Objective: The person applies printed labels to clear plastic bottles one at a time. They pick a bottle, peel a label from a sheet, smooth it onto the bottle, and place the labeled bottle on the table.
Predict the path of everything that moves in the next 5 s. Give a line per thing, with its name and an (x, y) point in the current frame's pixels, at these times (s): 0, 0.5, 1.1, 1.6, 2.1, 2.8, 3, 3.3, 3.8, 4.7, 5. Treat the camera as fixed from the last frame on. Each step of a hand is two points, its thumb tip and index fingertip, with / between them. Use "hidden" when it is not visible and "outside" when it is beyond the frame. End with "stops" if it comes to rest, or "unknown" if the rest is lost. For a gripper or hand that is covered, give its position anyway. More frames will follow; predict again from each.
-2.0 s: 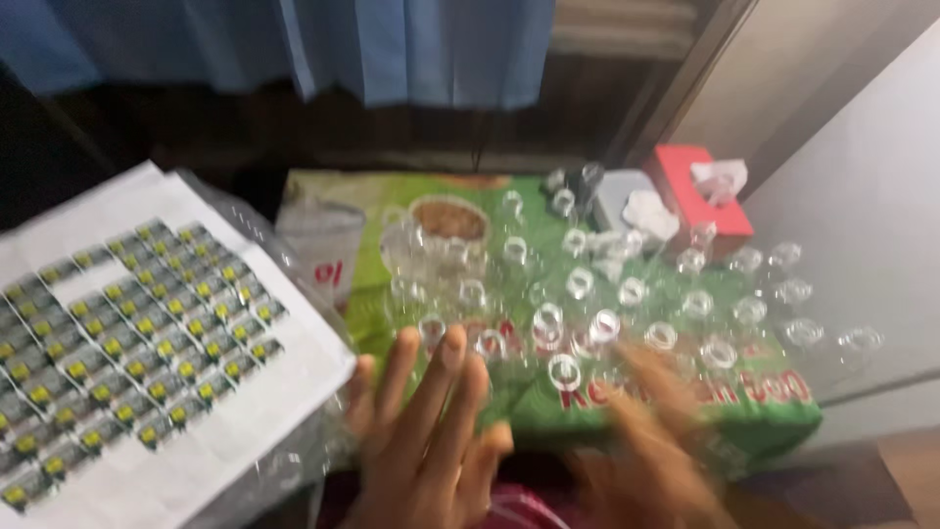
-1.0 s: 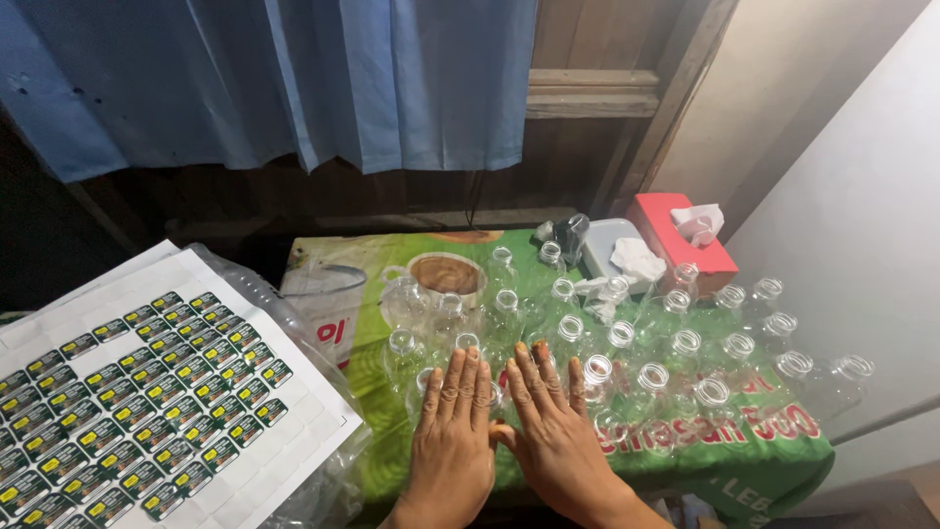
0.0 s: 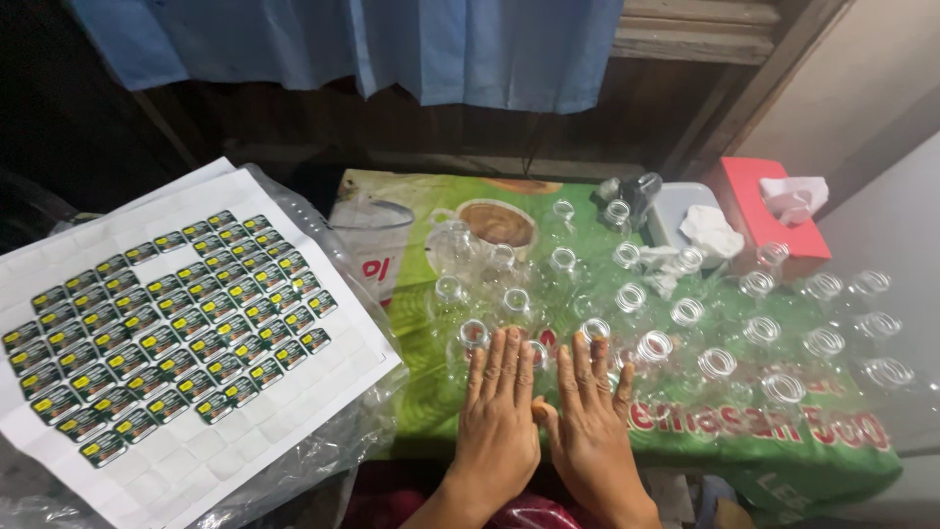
clear plastic bottle: (464, 361) (464, 361) (464, 361) (464, 361) (464, 361) (464, 361) (464, 361) (464, 361) (459, 385) (297, 438) (309, 412)
left hand: (537, 402)/(524, 343) (526, 397)/(512, 337) (413, 411)/(397, 371) (322, 447)/(289, 405) (285, 432)/(242, 399) (263, 440)/(254, 430) (343, 440)/(338, 435) (408, 418)/(398, 396) (476, 406)/(432, 352) (298, 429)/(281, 412) (318, 399)/(287, 383)
right hand: (542, 405)/(566, 349) (534, 400)/(549, 344) (429, 385)/(415, 357) (346, 427)/(322, 368) (325, 415)/(320, 356) (368, 361)/(373, 328) (369, 379)/(377, 335) (446, 379)/(444, 350) (452, 372)/(465, 336) (328, 361)/(322, 344) (325, 346)/(315, 343)

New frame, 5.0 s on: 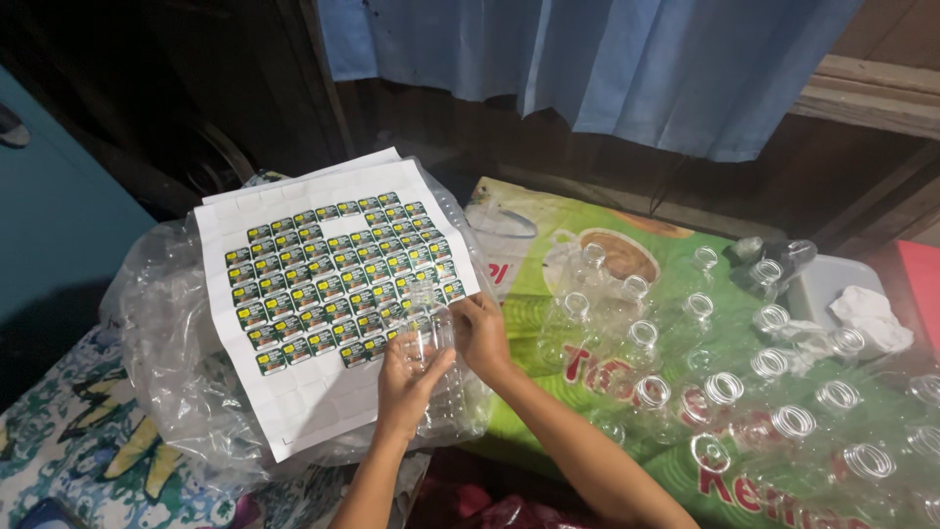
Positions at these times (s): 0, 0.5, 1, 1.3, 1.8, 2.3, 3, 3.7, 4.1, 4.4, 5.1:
clear plastic bottle: (433, 364) (427, 366) (500, 412) (540, 421) (533, 439) (534, 432) (551, 454) (552, 453) (551, 452) (552, 451) (566, 428)
green and yellow label: (444, 316) (463, 315) (557, 324) (584, 330) (573, 339) (581, 348) (565, 455) (563, 450) (564, 449) (564, 449) (576, 424)
left hand: (448, 354)/(422, 334) (435, 349)/(419, 329) (461, 390)/(511, 363) (495, 388)/(521, 370) (492, 410)/(542, 399) (532, 423)/(532, 379) (544, 428)/(548, 387) (547, 422)/(549, 386) (545, 420)/(549, 385) (542, 414)/(547, 383) (553, 394)/(556, 359)
right hand: (456, 313)/(450, 307) (470, 317)/(473, 315) (536, 403)/(567, 334) (536, 417)/(596, 341) (552, 423)/(584, 350) (553, 431)/(596, 363) (582, 453)/(578, 436) (581, 450)/(581, 445) (581, 449)/(581, 444) (581, 448)/(581, 444) (595, 424)/(595, 420)

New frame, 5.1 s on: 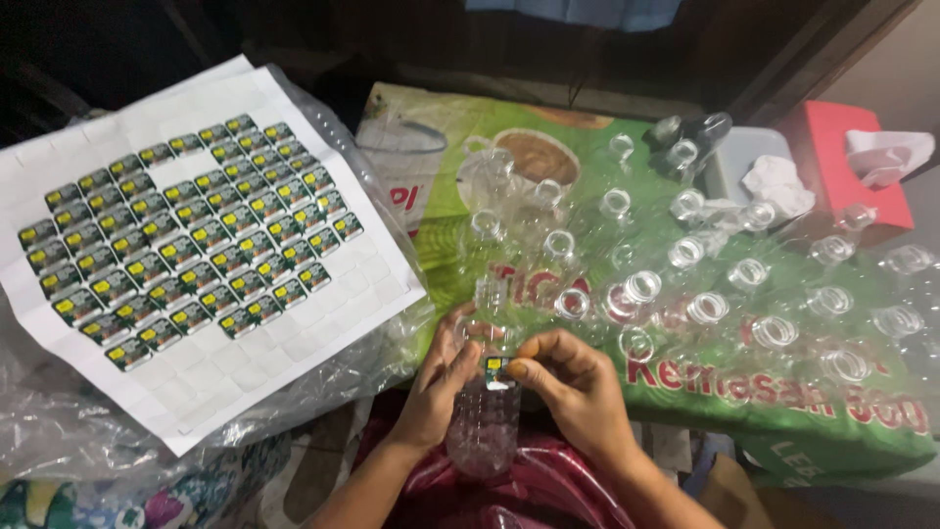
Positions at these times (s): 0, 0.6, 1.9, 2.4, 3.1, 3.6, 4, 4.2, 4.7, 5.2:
clear plastic bottle: (486, 382) (541, 332) (543, 343) (541, 345) (540, 345) (539, 346) (516, 347) (522, 353) (549, 357) (549, 357)
green and yellow label: (499, 370) (553, 322) (555, 339) (554, 338) (554, 334) (551, 339) (527, 336) (534, 338) (556, 347) (561, 334)
left hand: (471, 344)/(473, 301) (521, 290)/(526, 250) (542, 324)/(531, 264) (550, 332)/(527, 264) (546, 331)/(521, 264) (542, 331)/(518, 266) (517, 331)/(493, 264) (524, 336)/(502, 266) (543, 334)/(536, 272) (550, 328)/(541, 272)
right hand: (520, 365)/(521, 360) (576, 321)/(578, 313) (577, 339)/(582, 333) (573, 339)/(578, 333) (568, 337)/(582, 328) (605, 320)/(604, 299) (573, 329)/(610, 279) (529, 350)/(566, 281) (588, 335)/(593, 291) (567, 355)/(598, 287)

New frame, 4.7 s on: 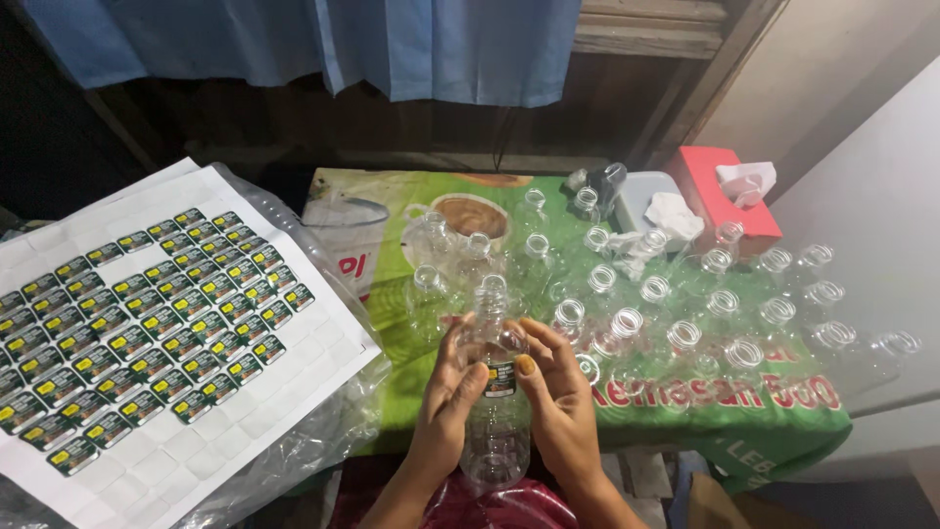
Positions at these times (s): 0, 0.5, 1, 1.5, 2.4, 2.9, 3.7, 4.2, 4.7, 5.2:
clear plastic bottle: (495, 389) (495, 390) (493, 388) (490, 388) (413, 337) (376, 243) (383, 248) (370, 255) stops
green and yellow label: (499, 379) (502, 366) (503, 374) (499, 379) (414, 352) (373, 233) (381, 244) (371, 251) stops
left hand: (483, 368)/(472, 314) (489, 361)/(479, 313) (490, 412)/(473, 313) (506, 410)/(472, 315) (422, 390)/(368, 294) (385, 342)/(338, 297) (374, 333)/(333, 297) (364, 342)/(334, 310) (336, 398)/(338, 386) (234, 432)/(227, 419)
right hand: (524, 362)/(524, 323) (507, 384)/(528, 319) (494, 390)/(526, 320) (529, 350)/(524, 324) (400, 298)/(401, 256) (355, 194)/(360, 159) (369, 216)/(372, 180) (358, 212)/(356, 185) (367, 406)/(362, 384) (310, 405)/(307, 387)

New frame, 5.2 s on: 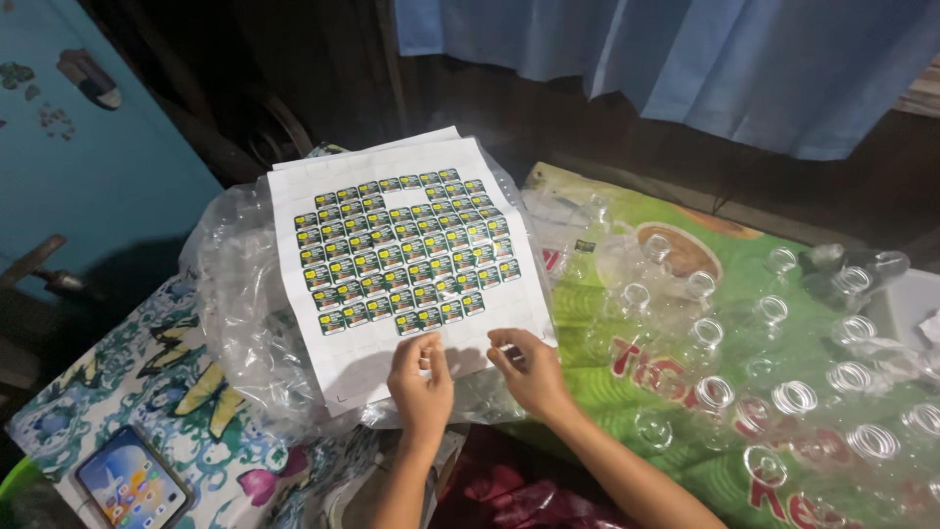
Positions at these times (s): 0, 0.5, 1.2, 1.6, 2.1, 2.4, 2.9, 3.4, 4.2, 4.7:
clear plastic bottle: (679, 416) (679, 416) (679, 416) (679, 416) (679, 416) (679, 416) (679, 416) (679, 416) (661, 410) (648, 436)
green and yellow label: (446, 289) (446, 289) (446, 289) (446, 289) (446, 289) (455, 302) (471, 303) (599, 350) (792, 420) (757, 385)
left hand: (437, 346)/(436, 333) (445, 314)/(439, 301) (439, 314)/(435, 296) (448, 313)/(436, 294) (457, 297)/(453, 306) (441, 298)/(444, 301) (472, 310)/(468, 313) (586, 360)/(590, 339) (668, 402)/(663, 360) (653, 426)/(644, 374)
right hand: (490, 353)/(492, 337) (459, 313)/(461, 298) (448, 306)/(456, 292) (468, 295)/(472, 294) (463, 314)/(462, 295) (456, 316)/(458, 286) (486, 313)/(488, 308) (627, 359)/(631, 349) (798, 436)/(796, 429) (720, 423)/(756, 402)

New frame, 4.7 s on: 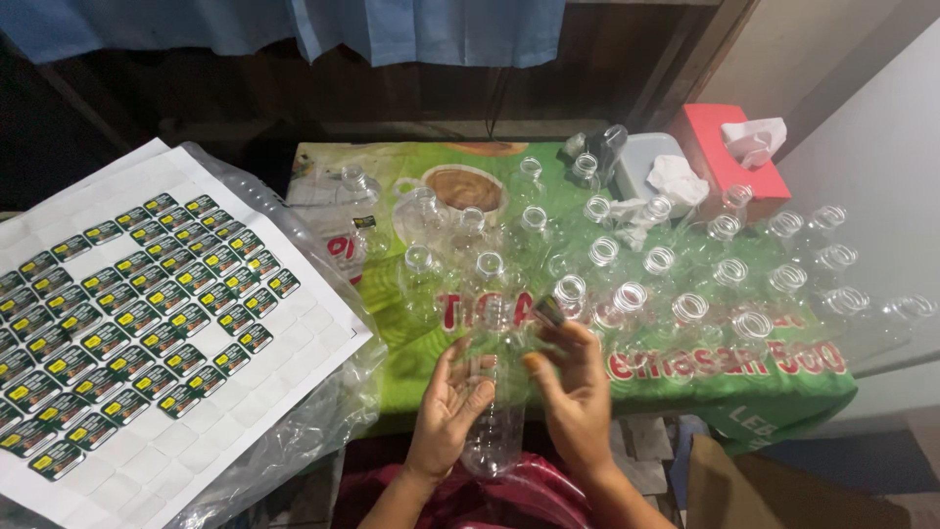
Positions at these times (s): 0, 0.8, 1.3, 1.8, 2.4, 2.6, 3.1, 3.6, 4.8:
green and yellow label: (551, 312) (493, 399) (490, 396) (490, 396) (490, 394) stops
left hand: (487, 389)/(468, 339) (474, 395)/(464, 340) (468, 388)/(462, 341) (468, 388)/(460, 339) (480, 396)/(457, 337) (483, 397)/(458, 337) (483, 395)/(457, 337) (487, 393)/(458, 337) (483, 387)/(443, 334)
right hand: (534, 361)/(554, 328) (510, 403)/(509, 410) (505, 400)/(505, 409) (504, 400)/(504, 407) (502, 399)/(502, 404) (503, 399)/(502, 403) (503, 398)/(503, 401) (503, 398)/(502, 400) (503, 401)/(496, 405)

